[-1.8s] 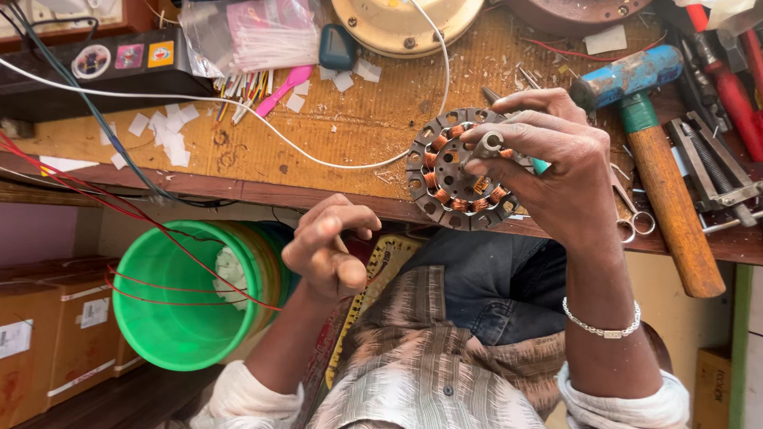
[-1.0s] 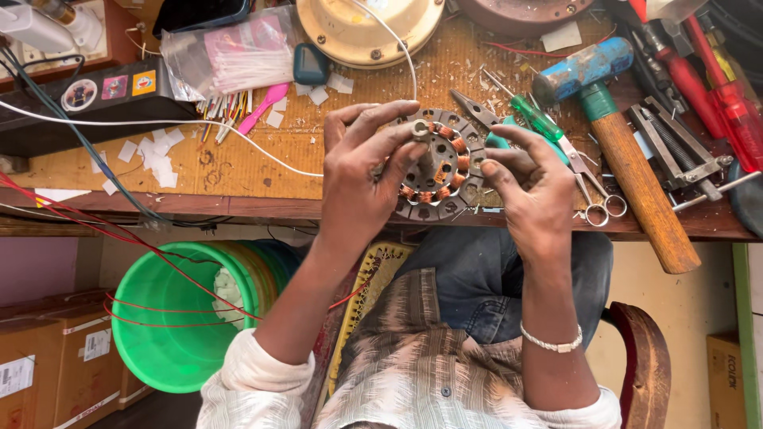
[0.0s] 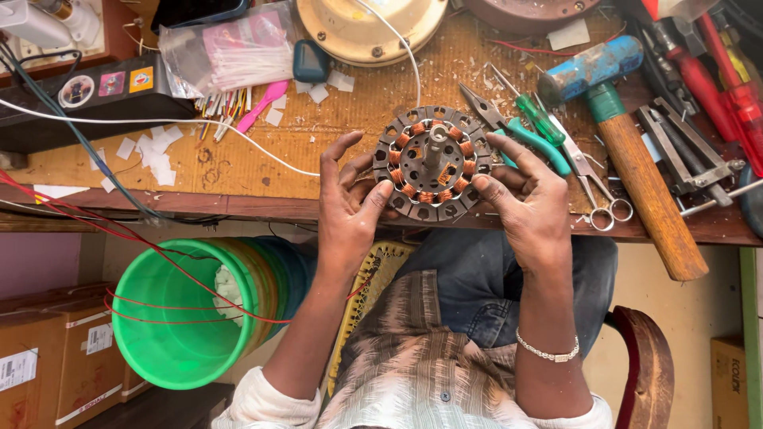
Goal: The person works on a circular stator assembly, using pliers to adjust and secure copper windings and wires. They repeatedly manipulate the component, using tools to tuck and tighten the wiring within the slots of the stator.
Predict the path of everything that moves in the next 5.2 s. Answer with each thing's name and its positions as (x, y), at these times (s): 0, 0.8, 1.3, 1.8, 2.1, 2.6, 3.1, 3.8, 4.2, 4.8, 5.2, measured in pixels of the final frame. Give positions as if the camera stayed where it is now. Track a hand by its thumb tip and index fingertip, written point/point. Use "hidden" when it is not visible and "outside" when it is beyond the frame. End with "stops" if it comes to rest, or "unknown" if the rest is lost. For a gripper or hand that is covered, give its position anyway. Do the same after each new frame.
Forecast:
circular stator with copper windings: (433, 163) (426, 158) (426, 156) (428, 155) (414, 153) (432, 160) (440, 166) (435, 150) (441, 155) (446, 155) (449, 162)
steel scissors: (585, 170) (585, 170) (585, 170) (585, 170) (587, 173) (589, 177) (656, 210) (542, 344) (469, 297) (446, 265) (429, 278)
left hand: (389, 184)/(353, 132) (357, 150)/(346, 144) (393, 192)/(382, 177) (395, 193)/(390, 183) (387, 192)/(384, 184) (362, 216)/(366, 215) (422, 212)/(401, 160) (392, 177)/(388, 169) (410, 200)/(405, 163) (388, 184)/(383, 171) (419, 198)/(414, 175)
right hand: (474, 180)/(490, 135) (429, 192)/(440, 166) (434, 184)/(443, 174) (452, 185)/(462, 190) (546, 164)/(533, 165) (601, 175)/(612, 170) (644, 234)/(703, 194) (549, 327)/(554, 304) (467, 274)/(463, 259) (455, 238)/(465, 211) (440, 250)/(446, 224)

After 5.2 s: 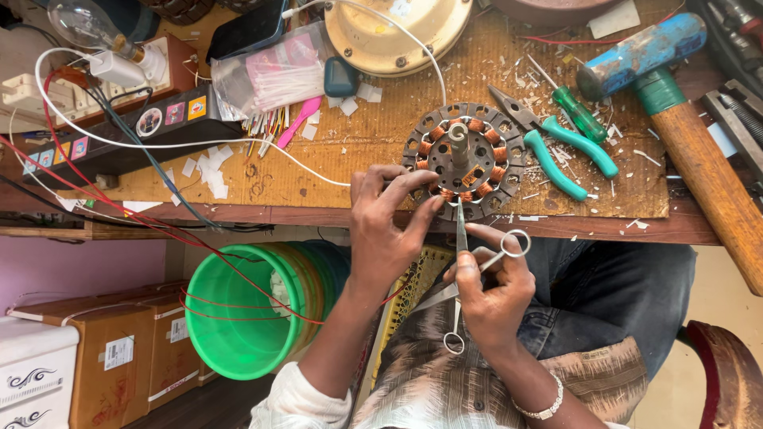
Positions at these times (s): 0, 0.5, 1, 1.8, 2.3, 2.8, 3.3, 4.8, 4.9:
steel scissors: (463, 286) (438, 262) (432, 253) (436, 247) (432, 291) (517, 295) (458, 265) (446, 261) (444, 260)
left hand: (437, 200)/(431, 175) (417, 201)/(415, 195) (417, 209)/(423, 202) (406, 191)/(420, 185) (380, 236)/(422, 231) (446, 207)/(435, 201) (436, 221)/(428, 228) (449, 193)/(439, 202) (448, 194)/(440, 202)
right hand: (466, 254)/(472, 227) (440, 244)/(450, 209) (428, 238)/(438, 209) (433, 231)/(444, 196) (434, 275)/(445, 244) (525, 263)/(536, 232) (459, 240)/(467, 218) (448, 238)/(471, 199) (447, 237)/(469, 199)

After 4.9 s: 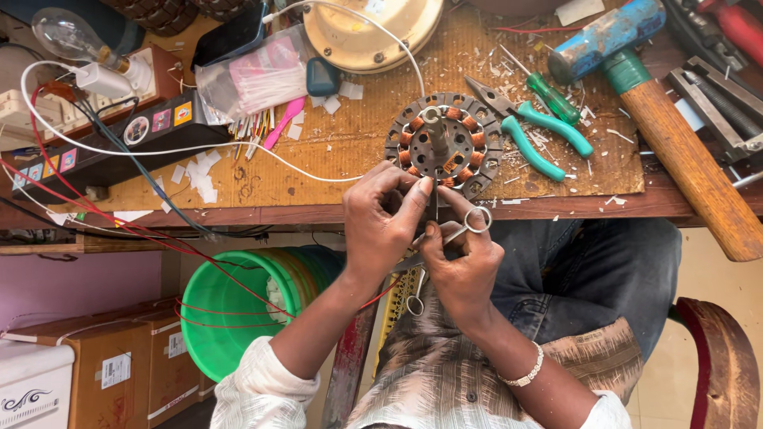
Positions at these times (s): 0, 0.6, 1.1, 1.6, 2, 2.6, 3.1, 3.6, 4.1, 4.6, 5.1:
circular stator with copper windings: (442, 147) (442, 147) (433, 145) (443, 145) (445, 147) (442, 146) (441, 146) (441, 146) (441, 146) (448, 147) (430, 161)
steel scissors: (429, 250) (432, 277) (427, 264) (421, 264) (421, 252) (425, 249) (418, 244) (418, 247) (600, 115) outside outside
left hand: (425, 182)/(418, 191) (331, 158)/(365, 160) (400, 178)/(399, 168) (386, 184)/(382, 145) (400, 199)/(411, 186) (390, 202)/(396, 174) (383, 194)/(409, 184) (379, 207)/(406, 195) (348, 92)/(368, 97) (446, 96)/(455, 83) (370, 188)/(361, 166)
right hand: (430, 226)/(448, 187) (434, 251)/(444, 217) (429, 233)/(437, 200) (420, 236)/(428, 202) (416, 229)/(429, 199) (421, 226)/(433, 197) (416, 221)/(428, 192) (411, 233)/(426, 203) (565, 55)/(568, 49) (684, 137)/(664, 129) (649, 193)/(637, 186)

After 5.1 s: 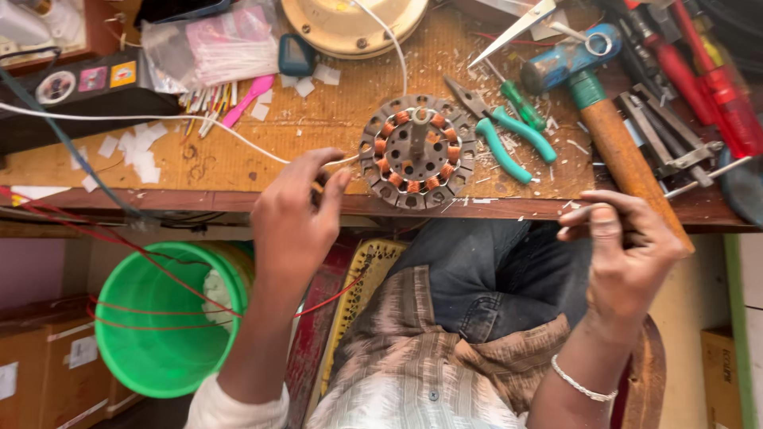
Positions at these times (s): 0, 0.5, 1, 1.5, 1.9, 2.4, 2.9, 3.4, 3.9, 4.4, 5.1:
circular stator with copper windings: (417, 151) (390, 135) (399, 139) (410, 145) (409, 144) (409, 144) (410, 145) (407, 145) (410, 145) (406, 147) (427, 156)
left hand: (351, 173)/(342, 147) (372, 155)/(374, 144) (403, 183)/(399, 164) (337, 209)/(396, 190) (323, 217)/(389, 199) (304, 237)/(379, 227) (309, 240)/(384, 233) (296, 242)/(371, 231) (301, 243)/(371, 238) (324, 246)/(386, 245) (333, 249)/(392, 254)
right hand: (601, 202)/(589, 195) (452, 167)/(453, 99) (452, 162)/(438, 131) (453, 159)/(439, 119) (451, 155)/(447, 127) (446, 141)/(455, 131) (439, 154)/(456, 134) (443, 162)/(449, 140) (447, 163)/(449, 140) (453, 161)/(444, 140) (471, 153)/(482, 161)

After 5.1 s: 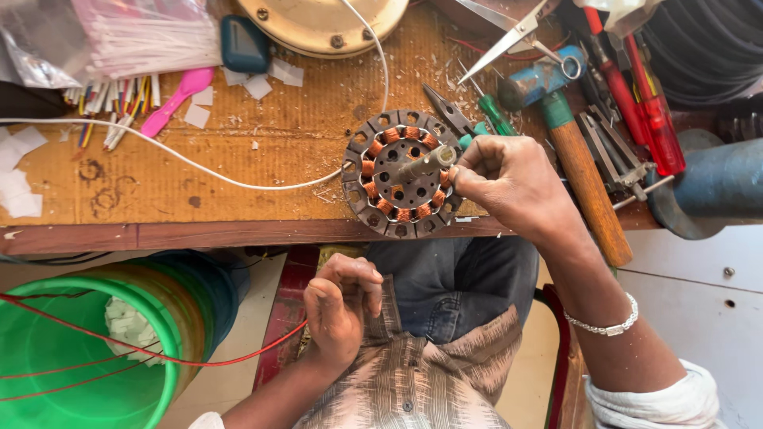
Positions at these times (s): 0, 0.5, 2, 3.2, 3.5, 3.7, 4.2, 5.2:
left hand: (317, 288)/(374, 281) (352, 319)/(394, 304) (464, 160)/(461, 144) (141, 73)/(292, 86) (72, 101)/(266, 116) (72, 149)/(252, 157) (94, 291)/(255, 233) (251, 336)/(354, 275)
right hand: (452, 174)/(460, 182) (463, 183)/(461, 172) (467, 183)/(473, 182) (456, 190)/(448, 176) (455, 169)/(458, 173) (482, 138)/(478, 147) (476, 179)/(436, 166) (471, 181)/(441, 172)

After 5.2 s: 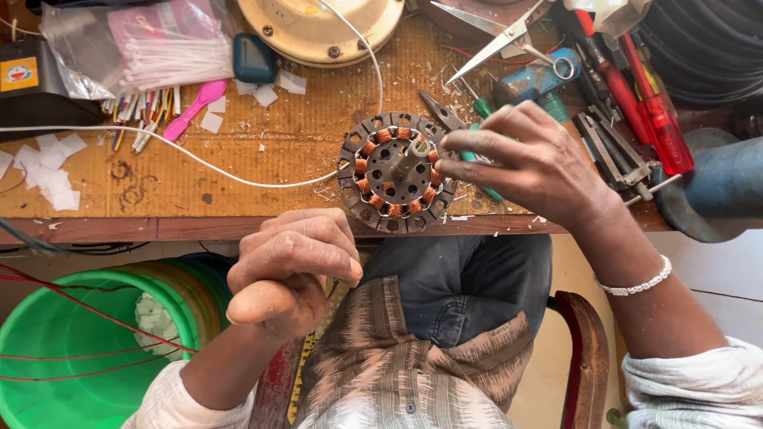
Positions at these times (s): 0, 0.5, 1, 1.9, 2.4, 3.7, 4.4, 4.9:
circular stator with copper windings: (397, 172) (394, 167) (395, 162) (393, 164) (393, 165) (392, 162) stops
left hand: (240, 315)/(346, 265) (417, 244)/(410, 233) (442, 175)/(430, 165) (437, 162)/(425, 147) stops
right hand: (470, 176)/(439, 167) (441, 160)/(450, 151) (465, 155)/(454, 153) (493, 150)/(489, 141) (501, 171)/(499, 158) (463, 158)/(465, 129) (447, 150)/(451, 141) (464, 140)/(458, 131)

